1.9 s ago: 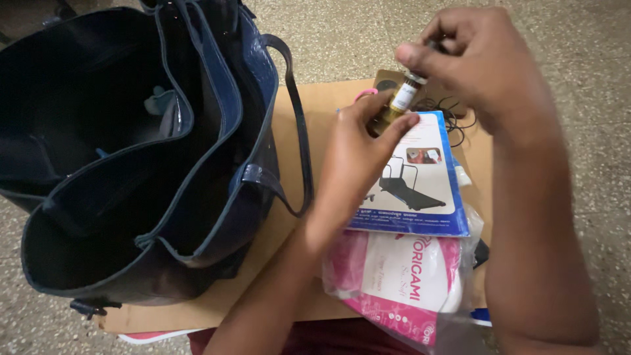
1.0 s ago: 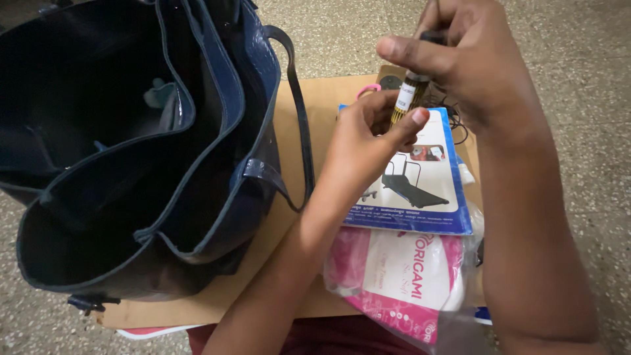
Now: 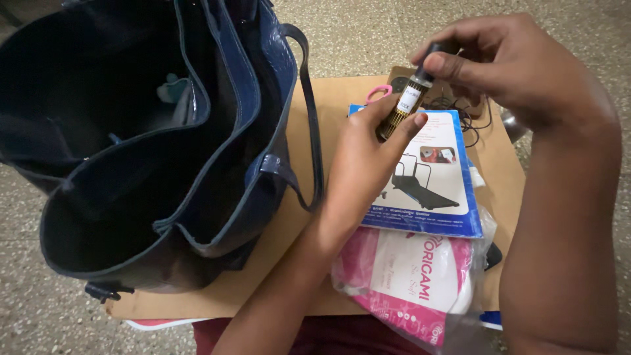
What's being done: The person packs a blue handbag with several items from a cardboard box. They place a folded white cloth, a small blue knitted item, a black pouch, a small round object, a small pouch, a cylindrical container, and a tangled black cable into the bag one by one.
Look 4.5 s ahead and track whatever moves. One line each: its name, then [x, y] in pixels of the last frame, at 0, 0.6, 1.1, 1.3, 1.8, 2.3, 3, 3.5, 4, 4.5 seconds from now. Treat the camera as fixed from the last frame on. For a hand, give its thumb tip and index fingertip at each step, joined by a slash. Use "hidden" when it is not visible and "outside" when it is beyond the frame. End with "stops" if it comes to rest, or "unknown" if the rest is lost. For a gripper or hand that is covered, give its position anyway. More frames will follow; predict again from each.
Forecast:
small gold perfume bottle with black cap: [411, 95] [416, 86] [414, 60] [394, 61] [308, 22] [227, 113] [226, 138] [226, 153] hidden hidden
blue leather handbag: [163, 146] [163, 146] [163, 146] [163, 146] [217, 137] [199, 120] [191, 124] [180, 130] [178, 124] [180, 124]
left hand: [421, 118]/[413, 108] [422, 113]/[402, 84] [340, 234]/[335, 170] [192, 75]/[185, 41] [216, 134]/[200, 80] [79, 103]/[84, 68] [93, 98]/[101, 86] [97, 100]/[109, 93] [87, 91]/[98, 84] [91, 92]/[97, 85]
right hand: [431, 68]/[419, 63] [426, 81]/[421, 47] [428, 41]/[420, 20] [405, 40]/[399, 20] [316, 11]/outside [233, 104]/[214, 97] [228, 126]/[189, 122] [276, 148]/[248, 154] [235, 125]/[224, 126] [239, 131]/[206, 131]

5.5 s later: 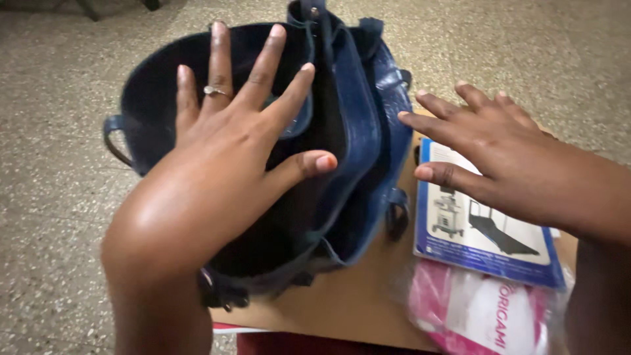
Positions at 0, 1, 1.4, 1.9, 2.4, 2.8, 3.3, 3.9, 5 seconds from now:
tangled black earphone cable: [510, 146] [510, 146] [510, 146] [512, 159] [516, 156] [513, 161] [526, 175] [540, 124] [544, 137]
left hand: [338, 166]/[307, 65] [492, 206]/[480, 150] [487, 205]/[481, 159] [480, 206]/[459, 165] [464, 197]/[443, 163] [456, 196]/[441, 163] [464, 198]/[456, 162] [570, 191]/[522, 111] [532, 150]/[527, 127]
right hand: [422, 181]/[407, 120] [548, 168]/[536, 142] [530, 161]/[523, 143] [529, 165]/[539, 173] [531, 201]/[533, 193] [534, 182]/[547, 174] [551, 163]/[544, 150] [578, 135]/[587, 118] [585, 138]/[597, 118]

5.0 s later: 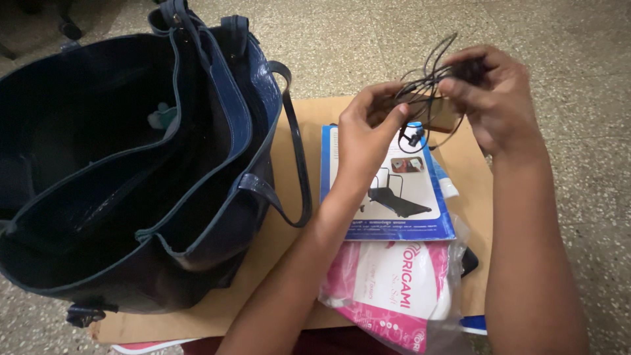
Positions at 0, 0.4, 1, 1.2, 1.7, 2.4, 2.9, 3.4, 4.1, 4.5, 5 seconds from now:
tangled black earphone cable: [427, 95] [430, 95] [409, 105] [405, 132] [392, 136] [418, 121] [427, 136] [397, 109] [410, 103] [396, 102] [409, 92]
left hand: [405, 107]/[400, 87] [408, 117]/[397, 89] [385, 110]/[385, 102] [387, 114]/[389, 103] [378, 122]/[378, 102] [401, 123]/[397, 116] [400, 128]/[394, 96] [378, 113]/[378, 101] [389, 116]/[388, 119] [368, 109]/[374, 117] [361, 107]/[349, 86]
right hand: [441, 88]/[449, 68] [463, 56]/[455, 54] [478, 49]/[490, 42] [440, 83]/[440, 56] [400, 139]/[386, 108] [410, 104]/[411, 95] [406, 113]/[408, 93] [386, 133]/[375, 90] [430, 78]/[423, 67] [424, 74]/[421, 72] [443, 57]/[439, 61]

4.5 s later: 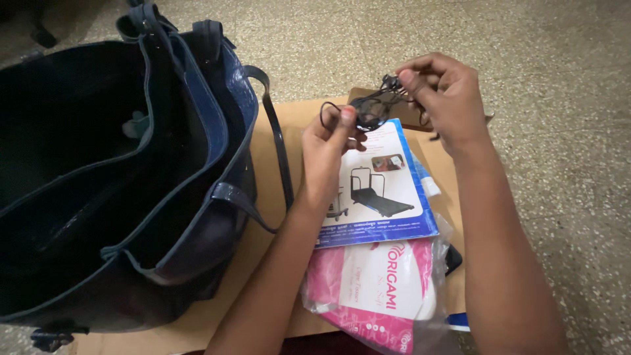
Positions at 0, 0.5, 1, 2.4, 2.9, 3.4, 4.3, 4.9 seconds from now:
tangled black earphone cable: [377, 104] [389, 94] [397, 114] [416, 109] [438, 128] [396, 95] [408, 126] [363, 90]
left hand: [349, 111]/[356, 120] [342, 110]/[330, 88] [387, 128]/[387, 124] [399, 119]/[399, 104] [417, 133]/[423, 119] [385, 106]/[385, 91] [392, 124]/[394, 112] [351, 97]/[352, 88]
right hand: [403, 76]/[401, 73] [421, 59]/[417, 62] [405, 77]/[404, 74] [441, 95]/[430, 110] [450, 89]/[443, 98] [396, 141]/[392, 145] [433, 89]/[433, 89] [404, 137]/[402, 140]

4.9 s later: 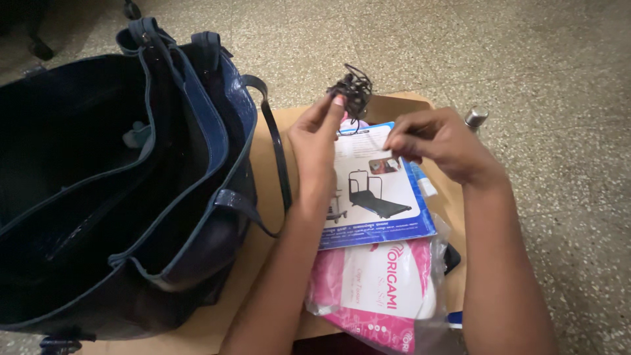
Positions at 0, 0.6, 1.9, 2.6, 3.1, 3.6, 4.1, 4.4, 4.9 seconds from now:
tangled black earphone cable: [353, 94] [376, 110] [373, 118] [359, 99] [360, 106] [378, 113] [396, 132] [388, 116] [382, 110]
left hand: [342, 101]/[343, 92] [354, 112]/[364, 102] [357, 131]/[365, 124] [358, 102]/[362, 99] [355, 112]/[352, 104] [365, 124]/[371, 115] [386, 131]/[394, 128] [371, 116]/[384, 113] [340, 99]/[356, 97]
right hand: [395, 139]/[393, 141] [417, 101]/[414, 84] [399, 108]/[399, 102] [372, 129]/[366, 141] [375, 126]/[378, 118] [380, 114]/[387, 102] [401, 114]/[397, 81] [403, 97]/[375, 89] [394, 105]/[393, 88]

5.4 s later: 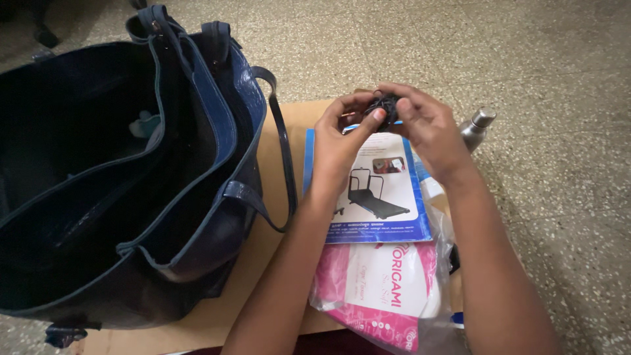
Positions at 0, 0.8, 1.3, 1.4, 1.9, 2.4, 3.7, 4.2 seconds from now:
left hand: [381, 115]/[372, 97] [379, 113]/[373, 105] [380, 116]/[372, 94] [384, 119]/[375, 93] [381, 119]/[373, 105] [374, 116]/[350, 113] [370, 112]/[347, 114] [375, 117]/[352, 110]
right hand: [398, 108]/[383, 91] [406, 107]/[412, 82] [404, 104]/[408, 84] [404, 104]/[408, 85] [398, 108]/[403, 88] [386, 120]/[394, 92] [395, 112]/[402, 91] [398, 108]/[405, 89]

